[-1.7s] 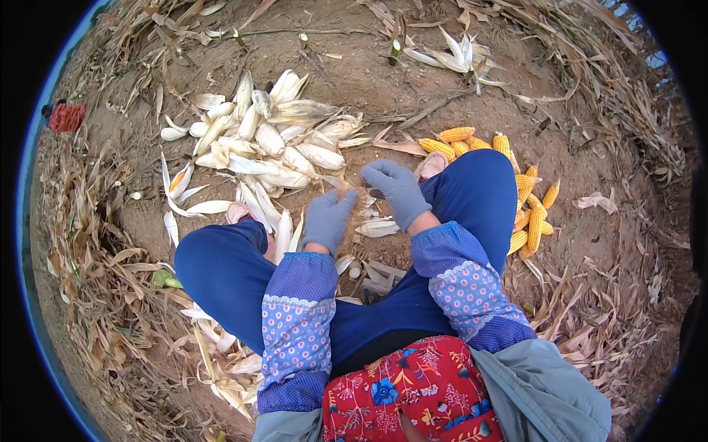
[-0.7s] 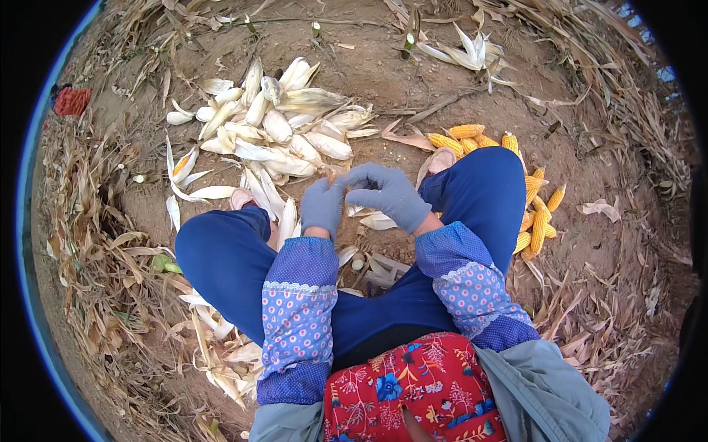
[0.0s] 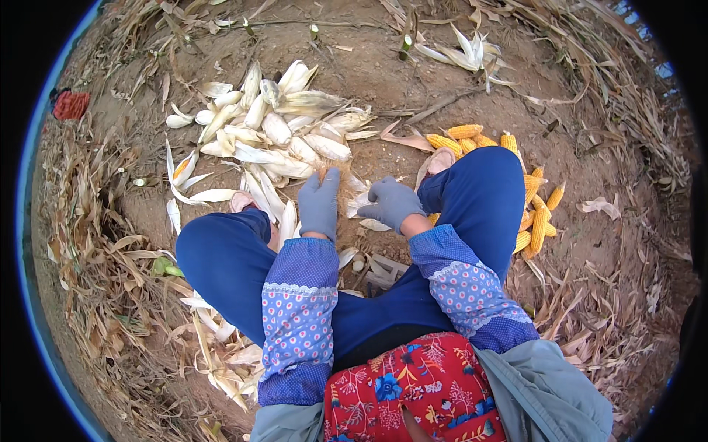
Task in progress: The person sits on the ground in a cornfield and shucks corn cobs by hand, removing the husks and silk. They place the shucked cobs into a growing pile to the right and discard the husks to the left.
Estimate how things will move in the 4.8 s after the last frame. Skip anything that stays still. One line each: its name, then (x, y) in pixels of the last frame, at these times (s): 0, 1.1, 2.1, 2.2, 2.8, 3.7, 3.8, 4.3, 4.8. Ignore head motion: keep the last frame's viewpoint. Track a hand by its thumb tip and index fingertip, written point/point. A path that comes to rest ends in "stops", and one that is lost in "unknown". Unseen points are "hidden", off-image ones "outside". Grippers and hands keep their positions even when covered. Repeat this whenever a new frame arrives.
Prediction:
tuft of brown corn silk: (334, 172) (339, 170) (340, 172) (337, 172) (335, 171) (352, 177) (353, 178) (337, 176) (342, 173)
left hand: (333, 170)/(331, 171) (347, 175)/(346, 170) (345, 176)/(344, 170) (344, 176)/(343, 169) (342, 174)/(343, 168) (363, 184)/(361, 180) (363, 184)/(363, 183) (352, 178)/(352, 177) (352, 179)/(351, 176)
right hand: (369, 204)/(375, 193) (364, 175)/(365, 180) (376, 164)/(373, 168) (379, 162)/(377, 167) (366, 167)/(359, 167) (370, 168)/(372, 171) (371, 167)/(373, 171) (386, 158)/(383, 170) (364, 171)/(364, 176)

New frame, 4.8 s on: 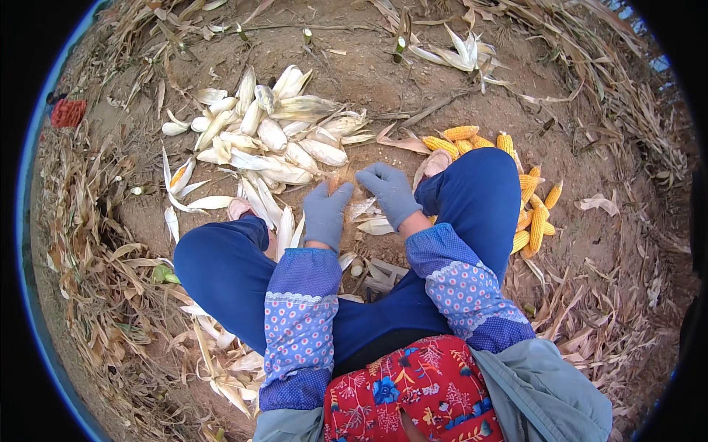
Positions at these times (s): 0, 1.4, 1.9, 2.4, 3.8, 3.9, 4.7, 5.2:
tuft of brown corn silk: (338, 179) (336, 181) (325, 176) (337, 178) (330, 176) (331, 176) (341, 180) (331, 177)
left hand: (348, 185)/(347, 181) (348, 185)/(348, 182) (333, 178)/(331, 173) (346, 184)/(344, 178) (335, 179)/(335, 174) (338, 180)/(337, 174) (349, 188)/(346, 184) (329, 177)/(330, 173)
right hand: (360, 176)/(360, 181) (359, 174)/(358, 177) (364, 170)/(357, 179) (359, 176)/(359, 180) (364, 166)/(356, 173) (358, 170)/(354, 170) (374, 171)/(378, 177) (359, 174)/(362, 170)

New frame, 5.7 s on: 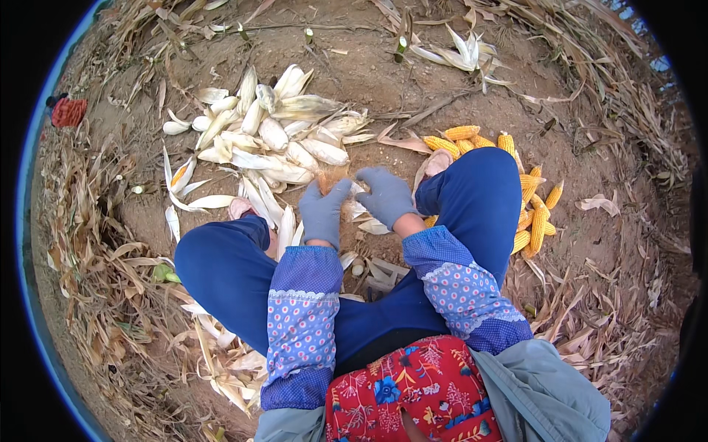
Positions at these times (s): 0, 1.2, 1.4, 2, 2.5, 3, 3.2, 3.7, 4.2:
tuft of brown corn silk: (330, 179) (347, 182) (360, 189) (330, 185) (361, 193) (363, 198) (343, 187) (369, 201) (338, 190)
left hand: (346, 182)/(339, 175) (363, 194)/(351, 182) (374, 205)/(359, 186) (339, 194)/(327, 186) (376, 211)/(360, 192) (364, 212)/(352, 192) (349, 200)/(338, 187) (374, 216)/(362, 198) (341, 205)/(330, 195)
right hand: (358, 192)/(362, 180) (367, 223)/(371, 214) (366, 229)/(371, 219) (361, 220)/(370, 214) (367, 223)/(373, 215) (366, 224)/(370, 218) (366, 227)/(370, 220) (367, 237)/(366, 224) (361, 236)/(370, 226)

